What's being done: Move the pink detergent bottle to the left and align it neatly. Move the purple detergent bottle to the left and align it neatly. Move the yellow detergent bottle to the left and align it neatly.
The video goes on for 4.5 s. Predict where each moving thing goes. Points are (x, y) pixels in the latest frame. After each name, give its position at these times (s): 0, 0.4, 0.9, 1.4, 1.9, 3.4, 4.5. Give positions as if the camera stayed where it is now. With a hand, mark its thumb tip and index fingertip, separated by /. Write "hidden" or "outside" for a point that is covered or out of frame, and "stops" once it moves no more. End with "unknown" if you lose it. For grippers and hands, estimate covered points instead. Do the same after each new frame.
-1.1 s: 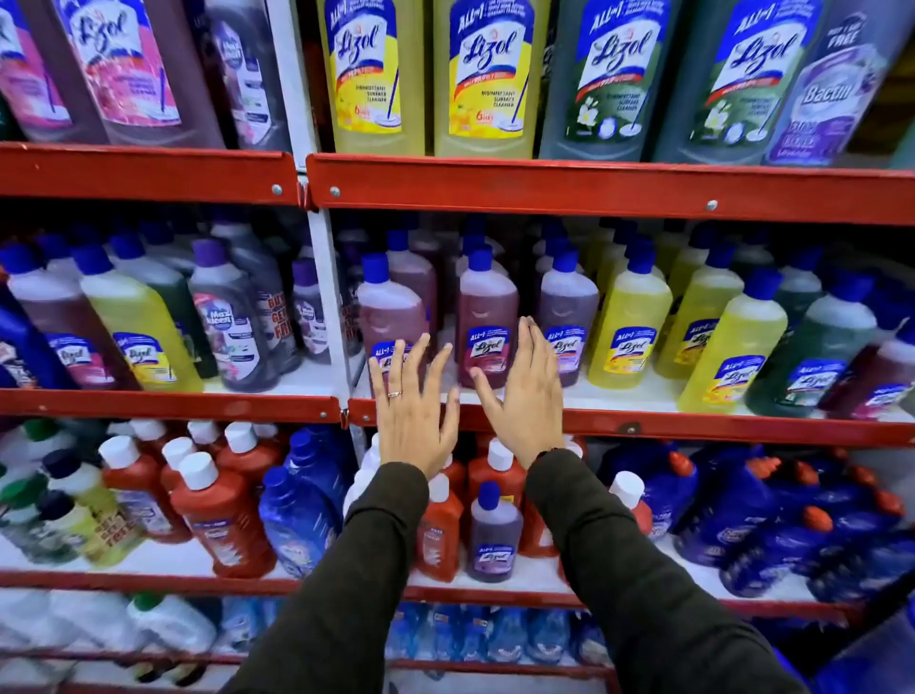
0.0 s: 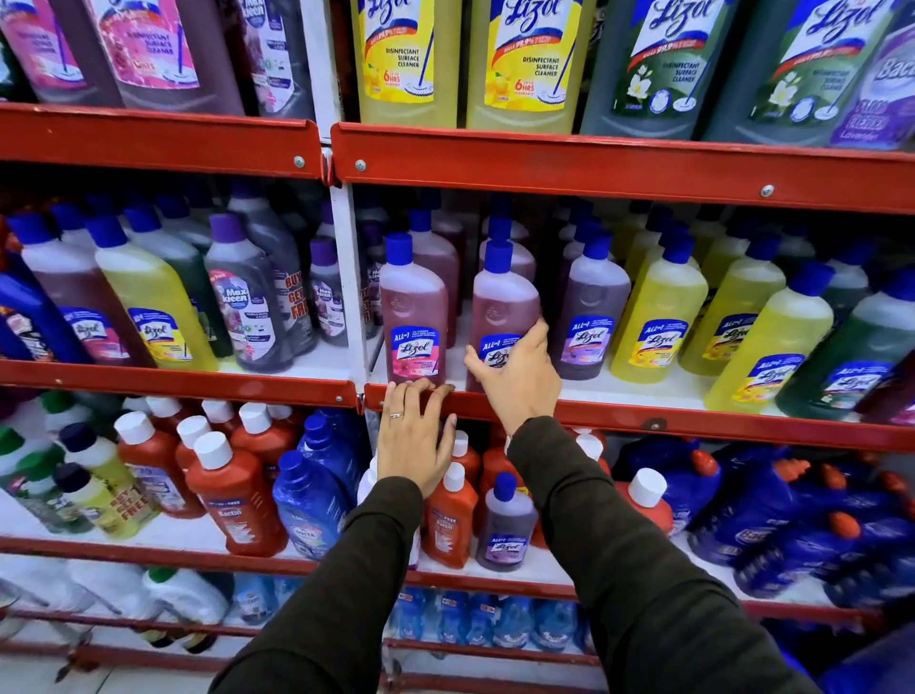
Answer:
purple Lizol bottle with blue cap: (590, 310) (590, 310) (590, 305) (586, 318) (590, 325) stops
yellow Lizol bottle with blue cap: (661, 313) (661, 313) (661, 313) (661, 313) (661, 313) (679, 331) (688, 332)
left hand: (447, 416)/(438, 391) (447, 416)/(439, 391) (449, 412)/(437, 395) (451, 409)/(433, 398) (450, 407)/(433, 398) (471, 413)/(447, 389) (696, 349)/(649, 331)
right hand: (467, 346)/(531, 322) (480, 342)/(539, 315) (555, 329)/(624, 309) (551, 346)/(615, 330) (559, 349)/(625, 334) (637, 365)/(711, 352) (733, 353)/(689, 350)

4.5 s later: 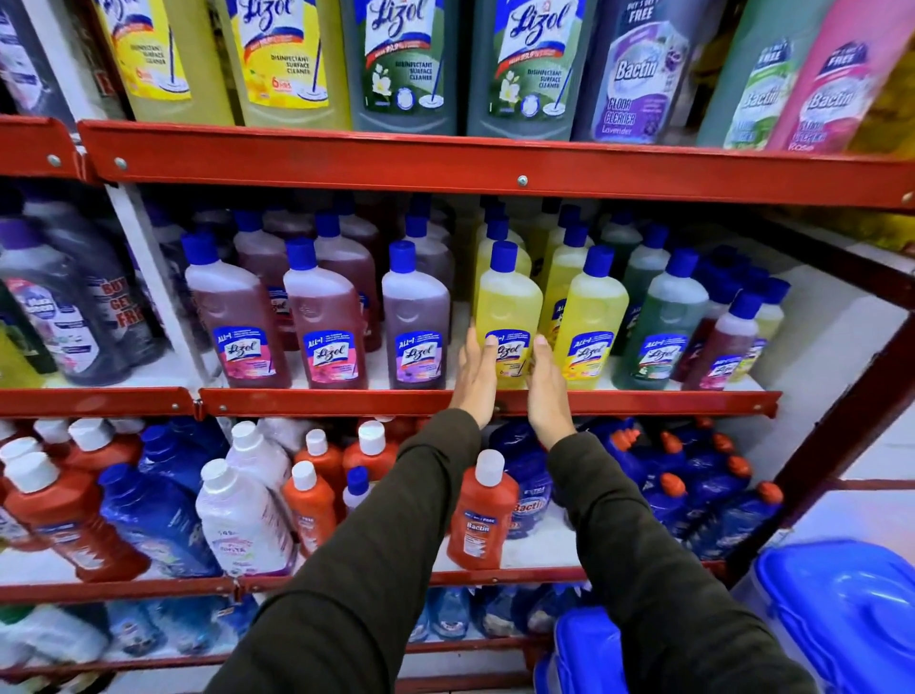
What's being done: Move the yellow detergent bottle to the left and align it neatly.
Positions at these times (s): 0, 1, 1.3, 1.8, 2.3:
left hand: (496, 331)/(478, 318) (405, 332)/(391, 307) (409, 332)/(395, 305) (303, 336)/(281, 315) (295, 328)/(301, 313)
right hand: (534, 332)/(521, 334) (447, 336)/(453, 327) (447, 336)/(457, 324) (373, 350)/(376, 329) (358, 342)/(365, 329)

